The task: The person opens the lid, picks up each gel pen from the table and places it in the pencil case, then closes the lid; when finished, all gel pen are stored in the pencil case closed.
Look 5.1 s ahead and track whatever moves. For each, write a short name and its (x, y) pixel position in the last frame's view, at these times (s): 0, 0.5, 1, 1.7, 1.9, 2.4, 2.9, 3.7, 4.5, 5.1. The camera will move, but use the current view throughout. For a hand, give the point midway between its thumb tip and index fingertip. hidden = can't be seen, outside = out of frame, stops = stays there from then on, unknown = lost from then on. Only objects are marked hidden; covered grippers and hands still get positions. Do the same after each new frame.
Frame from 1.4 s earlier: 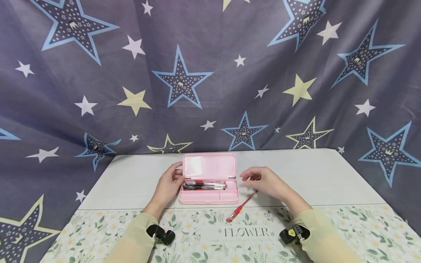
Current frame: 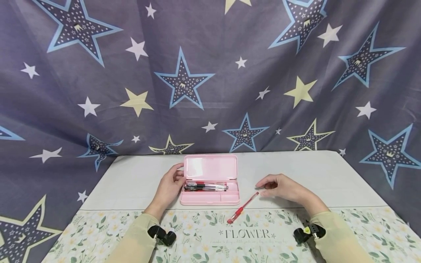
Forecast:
red gel pen: (243, 207) (243, 207) (243, 207) (242, 208) (242, 207) (242, 206) (244, 204) (233, 187) (212, 182) (206, 186)
right hand: (253, 190) (254, 192) (252, 193) (252, 196) (253, 196) (255, 196) (256, 192) (249, 180) (229, 179) (222, 185)

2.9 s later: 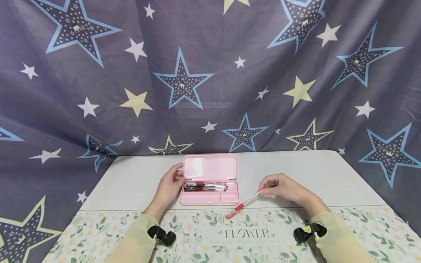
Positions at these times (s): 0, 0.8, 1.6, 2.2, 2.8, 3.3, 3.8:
red gel pen: (244, 204) (233, 187) (212, 182) (206, 186) stops
right hand: (256, 192) (249, 180) (228, 179) (221, 185) (221, 187) (223, 183) (232, 170)

